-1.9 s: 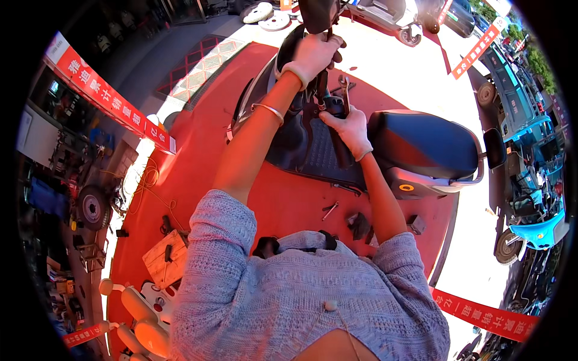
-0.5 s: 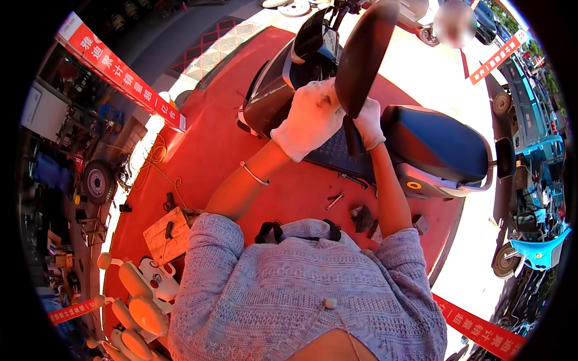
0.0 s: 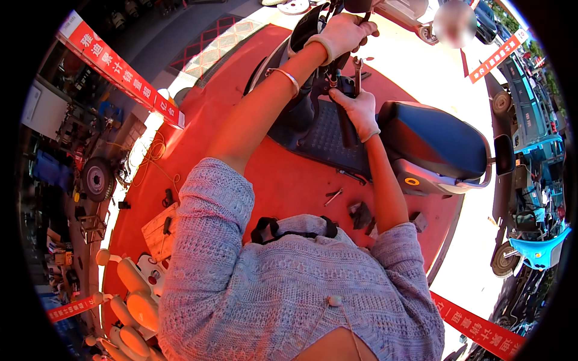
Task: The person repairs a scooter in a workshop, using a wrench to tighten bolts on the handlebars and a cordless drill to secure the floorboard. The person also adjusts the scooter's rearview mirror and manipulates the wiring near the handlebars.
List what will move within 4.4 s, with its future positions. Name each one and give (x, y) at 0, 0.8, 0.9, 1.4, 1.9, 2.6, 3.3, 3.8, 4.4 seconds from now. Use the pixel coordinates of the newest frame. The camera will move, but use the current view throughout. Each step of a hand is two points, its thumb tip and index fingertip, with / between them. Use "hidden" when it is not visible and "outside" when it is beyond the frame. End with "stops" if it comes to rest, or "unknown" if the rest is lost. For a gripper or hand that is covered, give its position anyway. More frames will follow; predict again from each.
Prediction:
black rearview mirror: (359, 6) (348, 13) outside (253, 78) (245, 1) (233, 61) (174, 223) (157, 243) (272, 176)
steel open-end wrench: (358, 79) (351, 89) (354, 80) (349, 79) (349, 79) (370, 80) hidden hidden (364, 182)
left hand: (370, 25)/(370, 35) (378, 61)/(372, 56) (367, 30)/(364, 38) (324, 95)/(331, 85) (302, 22)/(308, 24) (239, 86)/(247, 82) (169, 240)/(172, 239) (156, 241)/(160, 244) (266, 177)/(270, 183)
right hand: (333, 91)/(338, 93) (329, 96)/(337, 97) (329, 94)/(334, 93) (327, 96)/(338, 97) (326, 95)/(337, 93) (343, 90)/(346, 87) (373, 80)/(374, 81) (381, 88)/(384, 90) (352, 182)/(347, 188)

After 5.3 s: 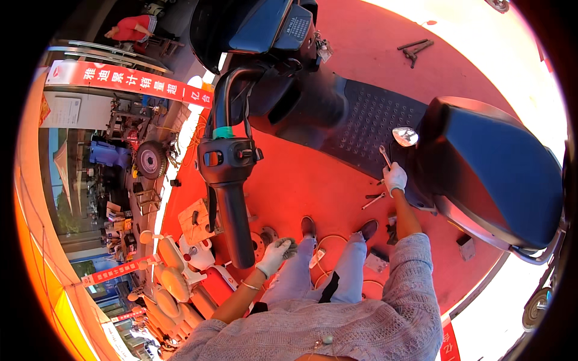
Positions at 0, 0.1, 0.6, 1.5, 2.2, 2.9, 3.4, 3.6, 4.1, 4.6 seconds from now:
steel open-end wrench: (387, 161) (396, 149) (399, 172) hidden (230, 178) (222, 176) (331, 95) (315, 67) (313, 70) (319, 56)
left hand: (287, 240)/(293, 239) (270, 251)/(274, 250) (198, 196)/(216, 190) (236, 145)/(264, 146) (169, 122)/(195, 131) (198, 104)/(220, 99) (243, 73)/(246, 51) (244, 95)/(244, 74) (230, 101)/(229, 83) (236, 92)/(233, 75)
right hand: (386, 165)/(390, 171) (394, 155)/(399, 159) (391, 180)/(391, 186) (335, 230)/(332, 223) (209, 187)/(215, 193) (200, 181)/(208, 189) (299, 95)/(298, 99) (284, 63)/(285, 76) (289, 66)/(287, 71) (295, 57)/(296, 61)

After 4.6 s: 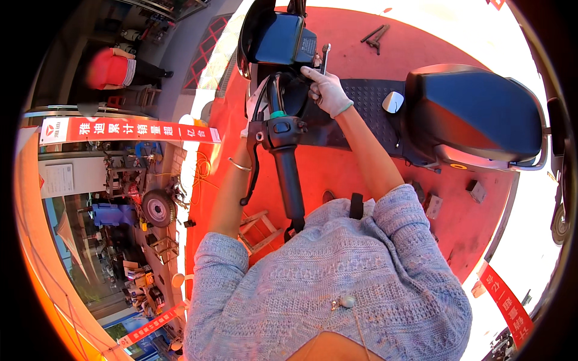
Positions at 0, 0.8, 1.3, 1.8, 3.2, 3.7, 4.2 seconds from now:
steel open-end wrench: (324, 65) (321, 53) (322, 54) (305, 62) (317, 78) (334, 98) (343, 88)
black looped cable piece: hidden hidden (300, 67) (284, 72) (305, 91) (326, 110) (326, 103)
left hand: (263, 106)/(255, 94) (285, 75)/(291, 69) (279, 76)/(281, 68) (268, 78)/(267, 71) (302, 98)/(292, 92) (294, 80)/(294, 81) (289, 86)/(293, 86)
right hand: (306, 70)/(308, 72) (313, 70)/(312, 68) (309, 67)/(312, 62) (298, 73)/(299, 70) (306, 90)/(305, 92) (327, 107)/(332, 114) (328, 100)/(330, 104)

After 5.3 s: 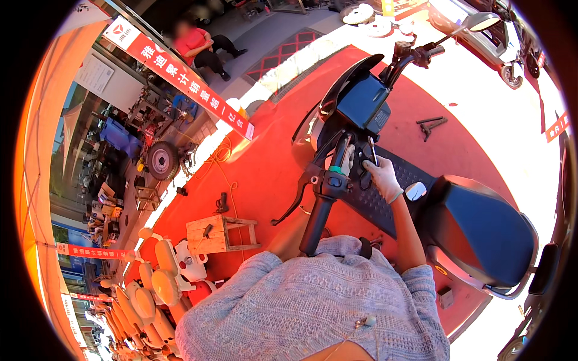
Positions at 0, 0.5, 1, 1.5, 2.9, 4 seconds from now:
black looped cable piece: (363, 175) (365, 163) (355, 162) (357, 149) (354, 155) (355, 160)
left hand: (347, 146)/(347, 159) (358, 143)/(357, 155) (349, 144)/(345, 159) (324, 144)/(343, 143) (333, 147)/(343, 152) (340, 148)/(343, 153)
right hand: (363, 161)/(361, 165) (368, 164)/(366, 166) (359, 157)/(360, 168) (365, 146)/(361, 150) (360, 152)/(359, 157) (359, 155)/(358, 167)

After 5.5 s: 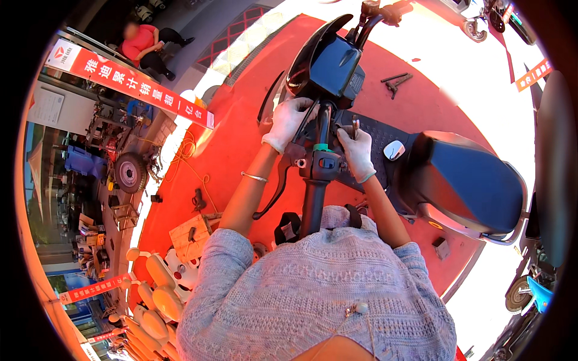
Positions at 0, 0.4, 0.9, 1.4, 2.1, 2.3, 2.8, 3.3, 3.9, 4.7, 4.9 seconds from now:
steel open-end wrench: (355, 132) (346, 124) (351, 122) (341, 116) (342, 118) (350, 117) (338, 125) (342, 121) (345, 124) (355, 128) (353, 130)
black looped cable piece: (335, 132) hidden hidden hidden hidden (336, 134) (327, 123) stops
left hand: (317, 108)/(312, 106) (319, 110)/(313, 110) (315, 109)/(311, 105) (316, 119)/(309, 115) (321, 158)/(321, 144) (323, 147)/(322, 134) (320, 136)/(320, 125) (319, 132)/(318, 122) (311, 136)/(313, 126) (318, 124)/(320, 117) (319, 123)/(320, 116)
right hand: (339, 131)/(336, 136) (333, 125)/(330, 129) (338, 120)/(332, 127) (328, 120)/(329, 125) (329, 121)/(330, 128) (336, 121)/(336, 123) (332, 123)/(335, 112) (330, 125)/(337, 125) (330, 126)/(333, 122) (336, 123)/(335, 127) (335, 131)/(335, 132)

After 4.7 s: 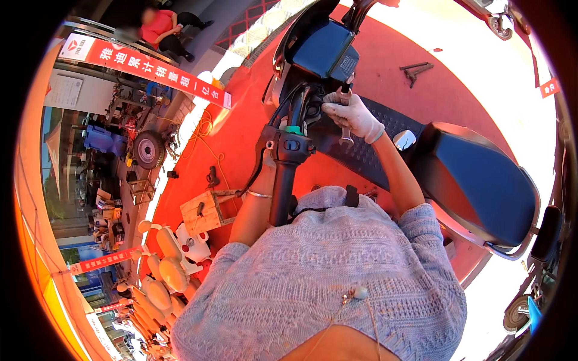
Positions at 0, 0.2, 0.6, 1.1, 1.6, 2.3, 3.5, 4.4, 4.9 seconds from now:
steel open-end wrench: (345, 111) (343, 113) (371, 108) (351, 104) (347, 101) (345, 96) (424, 132) (388, 173) (477, 153)
black looped cable piece: (316, 106) (315, 106) (322, 97) (317, 97) (313, 88) (313, 97) (378, 92) (381, 146) (406, 135)
left hand: (307, 107)/(311, 99) (308, 105)/(312, 98) (312, 102)/(318, 97) (302, 100)/(319, 102) (291, 122)/(309, 113) (317, 117)/(318, 112) (239, 121)/(247, 116) (293, 181)/(264, 142) (300, 174)/(271, 138)
right hand: (325, 105)/(325, 110) (323, 114)/(324, 115) (347, 100)/(347, 107) (326, 93)/(332, 101) (332, 83)/(333, 90) (332, 87)/(341, 101) (416, 106)/(415, 118) (383, 153)/(385, 156) (470, 142)/(479, 139)

